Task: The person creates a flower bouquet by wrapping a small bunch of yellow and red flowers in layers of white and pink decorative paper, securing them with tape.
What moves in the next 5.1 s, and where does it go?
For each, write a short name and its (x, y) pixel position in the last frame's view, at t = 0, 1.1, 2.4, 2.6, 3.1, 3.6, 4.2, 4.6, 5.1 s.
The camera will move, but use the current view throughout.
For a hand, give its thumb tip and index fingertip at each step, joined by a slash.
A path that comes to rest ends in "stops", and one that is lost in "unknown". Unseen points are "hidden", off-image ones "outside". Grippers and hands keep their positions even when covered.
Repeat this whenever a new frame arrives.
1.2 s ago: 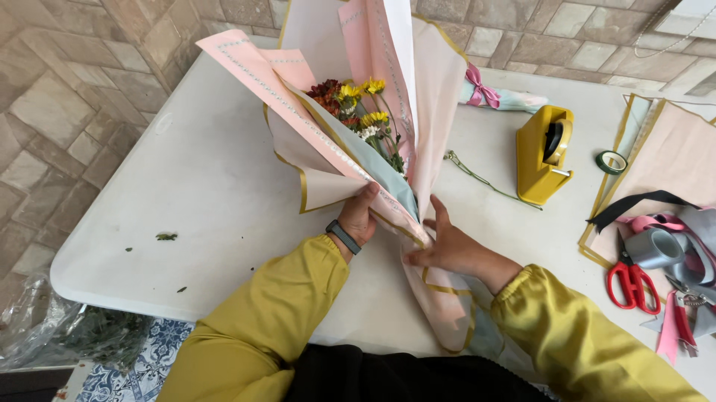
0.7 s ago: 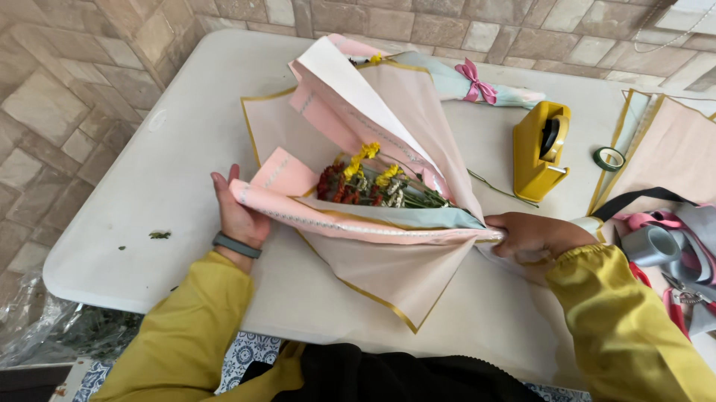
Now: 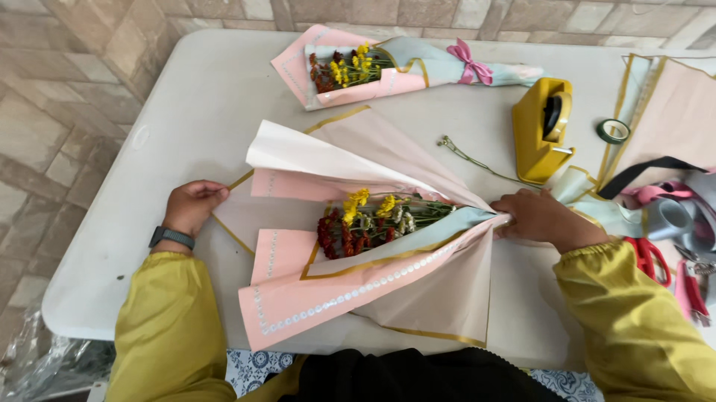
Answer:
left hand: (227, 192)/(224, 189) (268, 226)/(255, 232) (251, 207)/(236, 218) (253, 230)/(240, 229) (244, 220)/(243, 222) (239, 198)/(233, 201) (247, 225)/(244, 229) (268, 245)/(250, 234) (255, 218)/(234, 214)

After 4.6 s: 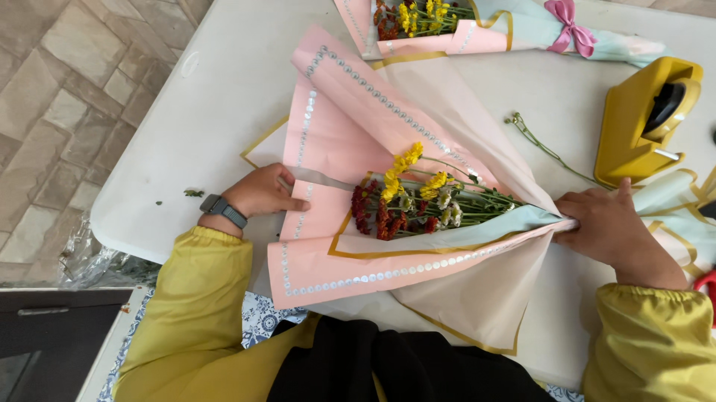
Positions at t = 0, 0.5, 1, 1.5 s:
bouquet of yellow and red flowers in loose pink and white paper: (440, 209) (442, 201) (436, 198) (417, 181)
left hand: (306, 200)/(291, 184) (297, 169)/(277, 162) (311, 169)/(291, 137) (522, 270)/(556, 187)
right hand: (550, 235)/(553, 221) (550, 241)/(547, 223) (541, 246)/(547, 204) (508, 227)/(521, 194)

